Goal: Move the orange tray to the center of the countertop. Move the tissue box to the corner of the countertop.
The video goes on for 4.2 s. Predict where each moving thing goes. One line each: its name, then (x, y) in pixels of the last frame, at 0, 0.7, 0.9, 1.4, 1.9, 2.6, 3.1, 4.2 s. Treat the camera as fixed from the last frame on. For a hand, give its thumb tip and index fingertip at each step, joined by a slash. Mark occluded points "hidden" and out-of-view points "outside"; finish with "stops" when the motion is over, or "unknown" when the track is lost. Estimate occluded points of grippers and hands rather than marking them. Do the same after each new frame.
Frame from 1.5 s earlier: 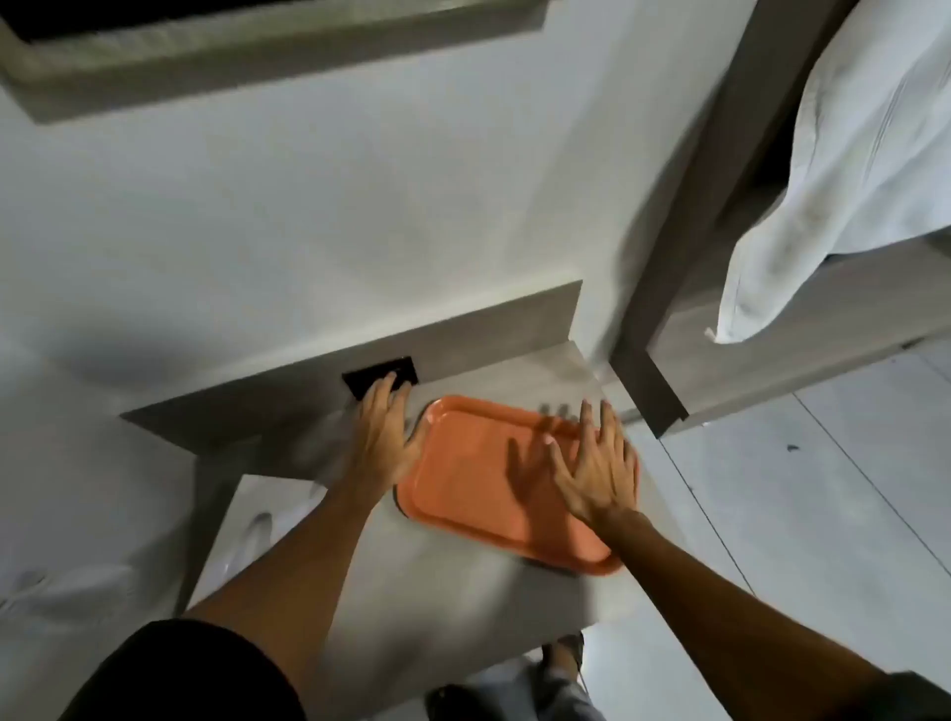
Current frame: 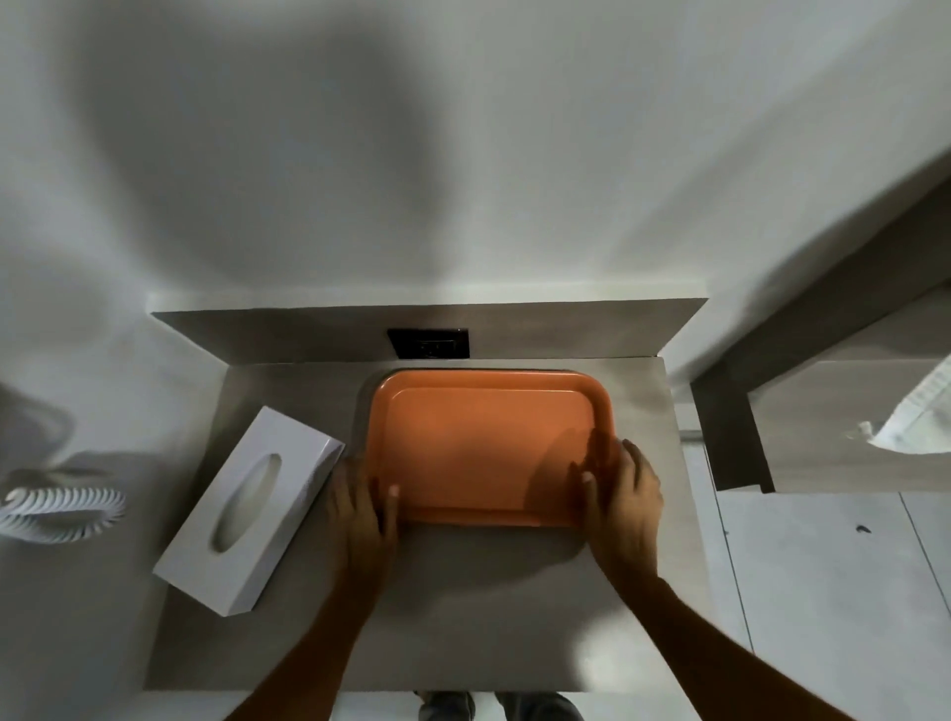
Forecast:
white tissue box: (248, 507) (248, 507) (248, 507) (248, 507) (248, 507) (241, 487) (240, 432) (237, 426)
left hand: (392, 490)/(361, 464) (450, 575)/(435, 509) (452, 575)/(435, 509) (448, 554)/(435, 491) (272, 525)/(216, 488) (281, 539)/(200, 481) (290, 464)/(202, 439) (275, 500)/(226, 472)
right hand: (593, 473)/(617, 444) (529, 583)/(536, 522) (533, 579)/(541, 520) (521, 564)/(527, 504) (357, 602)/(343, 538) (318, 593)/(329, 528) (324, 592)/(330, 529) (286, 458)/(275, 412)

